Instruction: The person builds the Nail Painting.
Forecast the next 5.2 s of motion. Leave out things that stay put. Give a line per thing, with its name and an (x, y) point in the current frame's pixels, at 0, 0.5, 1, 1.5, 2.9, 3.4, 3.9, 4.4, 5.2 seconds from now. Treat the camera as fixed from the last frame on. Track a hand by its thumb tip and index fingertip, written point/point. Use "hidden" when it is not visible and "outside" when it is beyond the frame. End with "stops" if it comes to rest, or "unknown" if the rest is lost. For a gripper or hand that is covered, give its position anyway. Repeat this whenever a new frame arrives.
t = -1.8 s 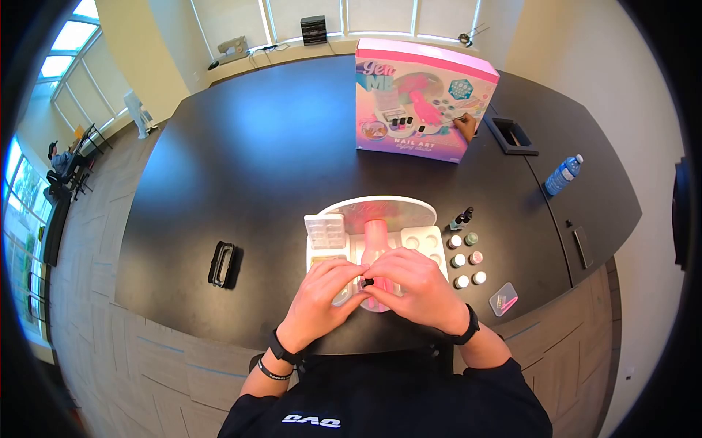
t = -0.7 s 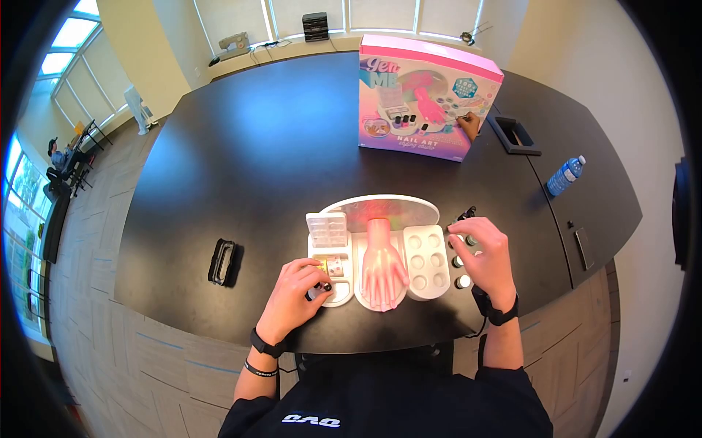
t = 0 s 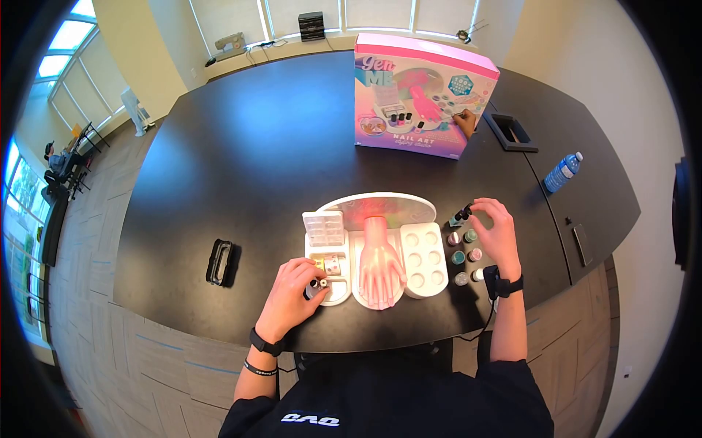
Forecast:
purple nail polish bottle with black cap: (467, 208) (468, 208) (466, 211) (479, 204) (334, 286) stops
left hand: (325, 288)/(322, 276) (326, 292)/(322, 273) (321, 289)/(317, 268) (316, 287)/(317, 262) (312, 294)/(315, 265) (312, 294)/(315, 265) (317, 293)/(318, 266) (313, 287)/(318, 265) unknown
right hand: (472, 216)/(473, 207) (473, 208)/(468, 200) (475, 210)/(469, 203) (485, 206)/(482, 196) (342, 285)/(335, 278) (338, 284)/(332, 278) (343, 284)/(335, 272) (425, 234)/(426, 226) (461, 214)/(460, 207)

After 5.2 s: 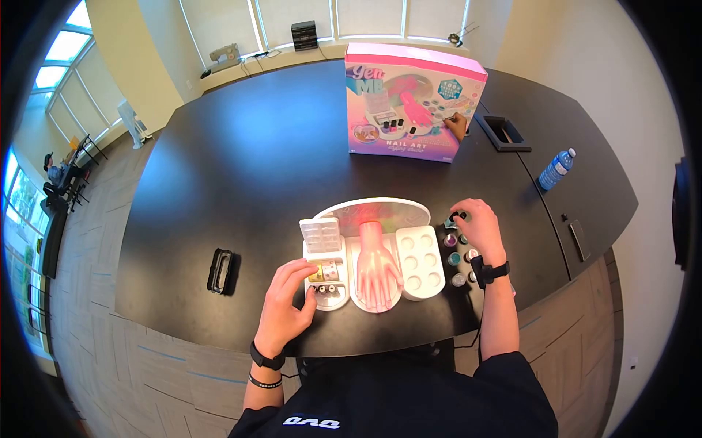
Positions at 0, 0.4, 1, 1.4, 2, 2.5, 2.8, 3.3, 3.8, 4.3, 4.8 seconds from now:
teal nail polish bottle with black cap: (452, 220) (455, 216) (406, 267) (359, 302) (346, 301) (314, 300) (307, 299) (314, 302) (315, 301) (314, 301) (319, 297)
right hand: (456, 216)/(454, 209) (460, 213)/(458, 205) (414, 266)/(412, 258) (372, 304)/(367, 297) (371, 305)/(364, 295) (430, 247)/(430, 237) (457, 223)/(457, 210) (462, 222)/(461, 210) (463, 219)/(460, 212) (465, 216)/(462, 208) (470, 211)/(471, 202)

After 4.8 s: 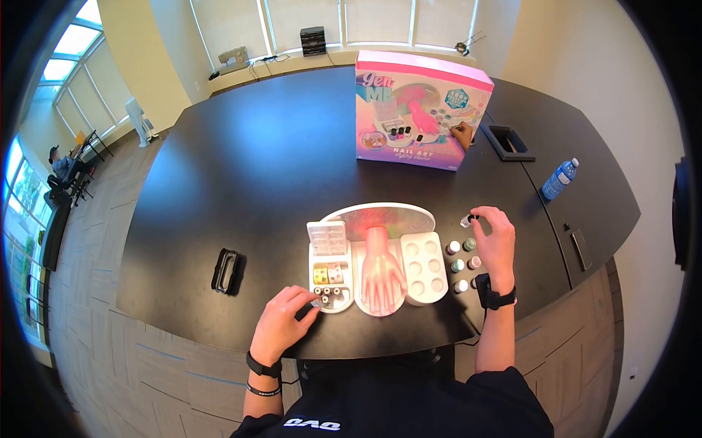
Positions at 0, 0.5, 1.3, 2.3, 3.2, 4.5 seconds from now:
pale nail polish bottle with black cap: (468, 220) (436, 238) (351, 297) (333, 301) stops
right hand: (474, 219)/(475, 210) (443, 238)/(445, 229) (362, 297)/(356, 287) (338, 307)/(334, 301) (431, 255)/(433, 252) (452, 240)/(453, 235)

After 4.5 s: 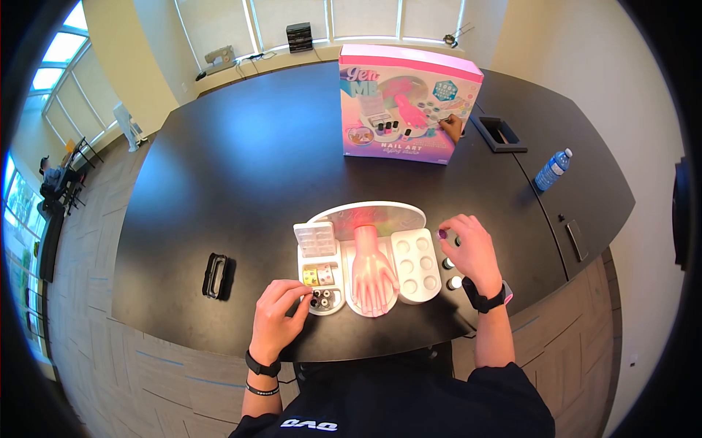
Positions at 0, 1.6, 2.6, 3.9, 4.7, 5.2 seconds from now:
purple glitter jar: (443, 233) (404, 245) stops
green glitter jar: (458, 241) (458, 241) (465, 237) (424, 242) stops
right hand: (444, 236)/(445, 231) (407, 251)/(406, 240) (459, 243)/(463, 231) (423, 247)/(423, 235) stops

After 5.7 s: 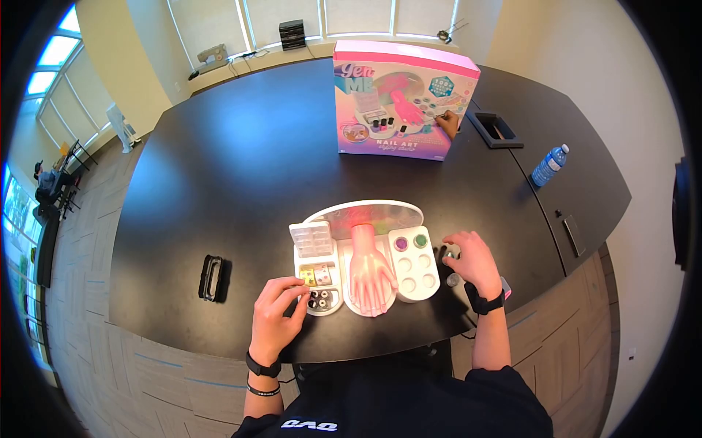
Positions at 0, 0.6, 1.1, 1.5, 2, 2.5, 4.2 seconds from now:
teal glitter jar: (449, 255) (452, 256) (431, 254) (409, 262) stops
pink glitter jar: (466, 255) (466, 255) (466, 255) (466, 255) (466, 255) (466, 255) (443, 252)
left hand: (305, 294)/(305, 287) (312, 295)/(311, 282) (323, 296)/(321, 282) stops
right hand: (447, 256)/(447, 240) (450, 260)/(451, 244) (430, 258)/(430, 247) (410, 269)/(407, 252) (407, 269)/(403, 254) (408, 267)/(406, 252) (444, 250)/(447, 238)

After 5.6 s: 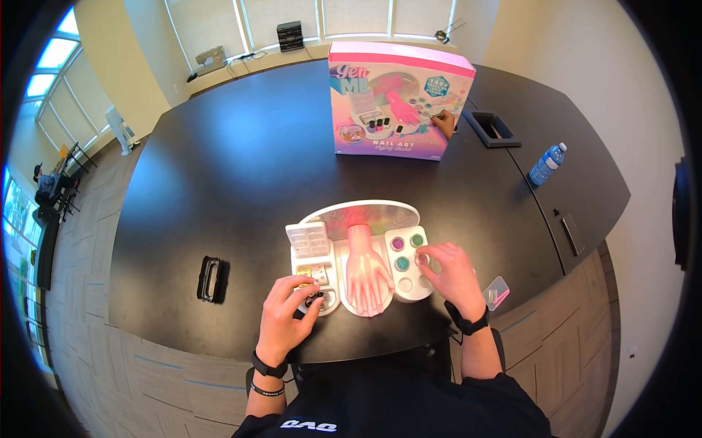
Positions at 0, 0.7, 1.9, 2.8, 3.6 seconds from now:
silver glitter jar: hidden hidden (454, 276) (409, 285) (405, 286)
right hand: (421, 262)/(419, 250) (435, 262)/(435, 245) (451, 281)/(454, 268) (414, 287)/(413, 274) (408, 290)/(405, 279)

